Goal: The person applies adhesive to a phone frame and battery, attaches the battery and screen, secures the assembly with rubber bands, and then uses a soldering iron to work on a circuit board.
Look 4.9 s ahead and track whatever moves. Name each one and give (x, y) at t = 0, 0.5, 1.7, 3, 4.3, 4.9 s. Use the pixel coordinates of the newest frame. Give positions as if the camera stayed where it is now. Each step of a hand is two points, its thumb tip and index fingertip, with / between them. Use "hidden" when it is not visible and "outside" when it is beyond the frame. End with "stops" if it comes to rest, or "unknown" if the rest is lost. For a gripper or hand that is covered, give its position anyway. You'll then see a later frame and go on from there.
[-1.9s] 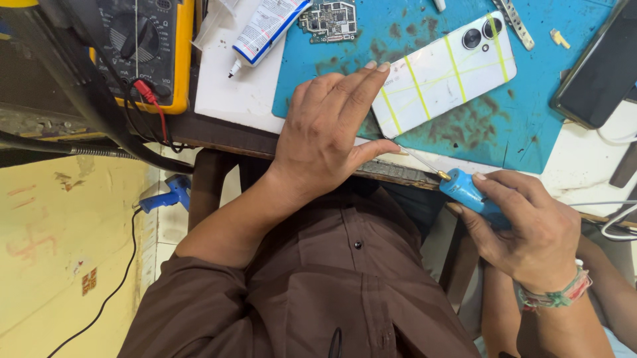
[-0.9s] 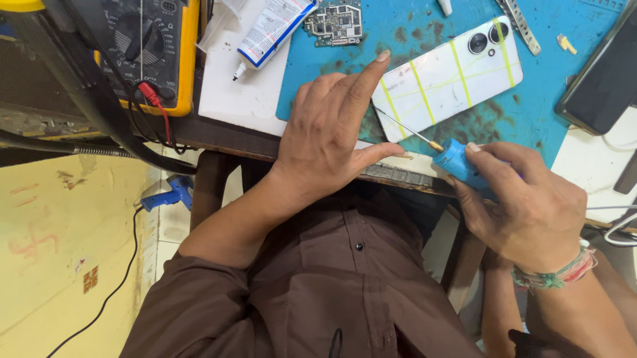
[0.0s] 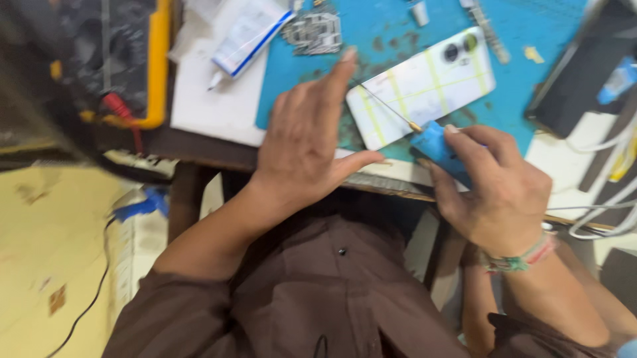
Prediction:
white phone with yellow rubber bands: (422, 88) (425, 86) (431, 85) (430, 83) (411, 87) (401, 75)
blue rotary tool with thin metal rod: (442, 151) (449, 156) (433, 164) (436, 176) (504, 180) (498, 198)
left hand: (385, 167)/(349, 56) (388, 165)/(347, 56) (389, 166)/(349, 53) (391, 157)/(372, 95) (360, 133)/(364, 64) (344, 103)/(355, 18)
right hand: (439, 162)/(455, 129) (438, 166)/(464, 136) (426, 177)/(445, 144) (424, 184)/(451, 155) (487, 184)/(523, 175) (482, 200)/(513, 187)

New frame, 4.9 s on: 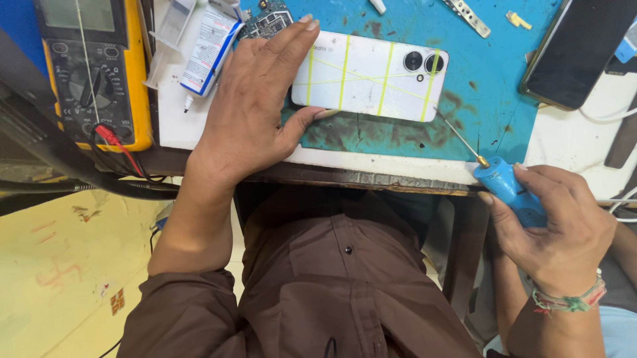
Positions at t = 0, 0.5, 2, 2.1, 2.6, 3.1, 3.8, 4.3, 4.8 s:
white phone with yellow rubber bands: (369, 77) (368, 76) (371, 78) (371, 77) (365, 86) (359, 83) (359, 82) (358, 83) (362, 88)
left hand: (321, 111)/(308, 31) (324, 112)/(305, 30) (323, 115)/(305, 30) (322, 116)/(305, 28) (312, 111)/(319, 39) (301, 96)/(320, 17) (302, 96)/(320, 16) (302, 98)/(320, 16) (311, 113)/(324, 10)
right hand: (490, 194)/(522, 177) (487, 197)/(519, 177) (479, 201)/(513, 184) (479, 201)/(512, 185) (490, 192)/(528, 174) (489, 191)/(521, 169) (484, 187)/(520, 171) (487, 190)/(520, 175) (488, 185)/(523, 171)

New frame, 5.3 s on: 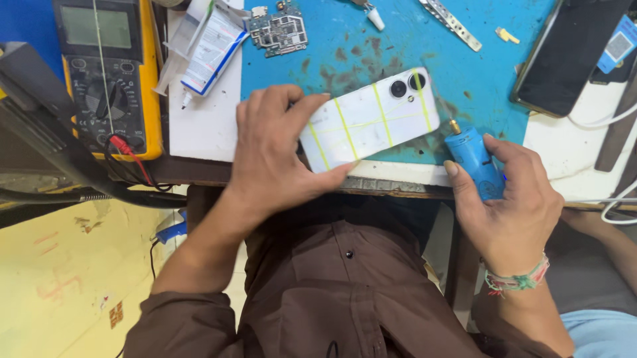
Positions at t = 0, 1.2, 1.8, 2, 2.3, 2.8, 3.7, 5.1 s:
white phone with yellow rubber bands: (368, 121) (374, 116) (374, 119) (374, 115) (358, 108) (354, 107) stops
blue rotary tool with thin metal rod: (475, 162) (466, 151) (473, 153) (477, 152) (502, 154) (507, 162) stops
left hand: (346, 167)/(321, 98) (356, 166)/(323, 107) (357, 166)/(326, 103) (354, 165)/(324, 98) (318, 145)/(322, 63) (312, 140)/(320, 58) (303, 133)/(322, 53) (305, 132)/(323, 52)
right hand: (452, 163)/(489, 146) (447, 155)/(483, 141) (456, 158)/(490, 140) (459, 155)/(496, 141) (484, 161)/(520, 140) (489, 169)/(521, 143) (492, 176)/(522, 149) (492, 178)/(518, 147)

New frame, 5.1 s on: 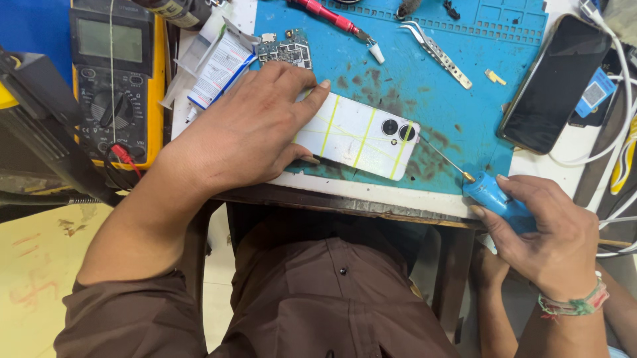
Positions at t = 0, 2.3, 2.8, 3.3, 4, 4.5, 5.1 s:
blue rotary tool with thin metal rod: (496, 199) (492, 47) stops
small circuit board: (284, 52) (284, 52) (284, 52) (284, 52) (269, 55) (336, 104) (352, 106)
curved metal tweezers: (438, 55) (438, 55) (438, 55) (431, 46) (423, 36) (433, 12) (415, 50)
right hand: (480, 209)/(504, 182) (458, 122)/(496, 98) (438, 66)/(484, 37) (381, 44)/(400, 42) (468, 45)/(469, 27) (452, 42)/(446, 19) (420, 51)/(419, 41)

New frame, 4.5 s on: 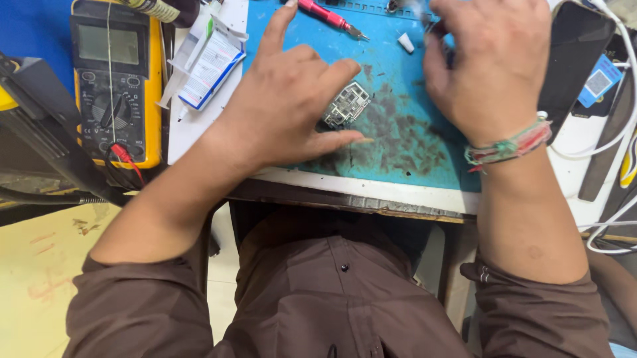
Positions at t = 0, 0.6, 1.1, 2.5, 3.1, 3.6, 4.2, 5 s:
small circuit board: (345, 104) (356, 99) (346, 97) (356, 111) (350, 119) stops
curved metal tweezers: (430, 20) (413, 49) (398, 87) (396, 101) (439, 89) (464, 98) (449, 96) (446, 98)
white flux syringe with green stripe: (193, 58) (193, 58) (193, 58) (193, 58) (207, 37) (268, 78) (333, 112) (337, 113)
left hand: (352, 138)/(355, 72) (348, 143)/(367, 70) (341, 133)/(347, 78) (359, 119)/(355, 89) (209, 51)/(189, 49) (271, 91)/(262, 65) (326, 122)/(323, 97) (328, 126)/(328, 99)
right hand: (449, 45)/(442, 25) (420, 53)/(419, 44) (399, 91)/(396, 80) (392, 109)/(395, 95) (439, 82)/(446, 39) (429, 94)/(431, 68) (418, 101)/(418, 93) (415, 101)/(417, 95)

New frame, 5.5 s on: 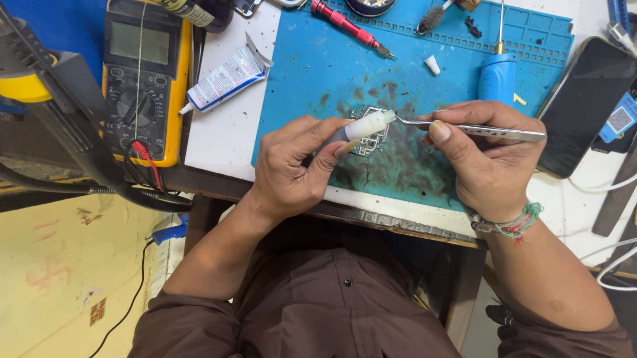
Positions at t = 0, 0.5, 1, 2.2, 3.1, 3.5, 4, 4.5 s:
small circuit board: (369, 137) (369, 137) (369, 137) (371, 117) stops
curved metal tweezers: (474, 128) (478, 125) (463, 120) (442, 126) (445, 130) (444, 130) (444, 134) (445, 136)
white flux syringe with green stripe: (357, 129) (358, 129) (308, 54) stops
left hand: (348, 144)/(350, 117) (351, 146)/(353, 119) (360, 127)/(348, 78) (366, 150)/(364, 106) (370, 146)/(365, 103) (372, 146)/(368, 100) stops
right hand: (439, 125)/(441, 121) (449, 126)/(450, 119) (423, 111)/(431, 103) (416, 119)/(419, 110) (420, 127)/(423, 115) (421, 125)/(421, 115) (423, 129)/(422, 119) (423, 130)/(422, 121)

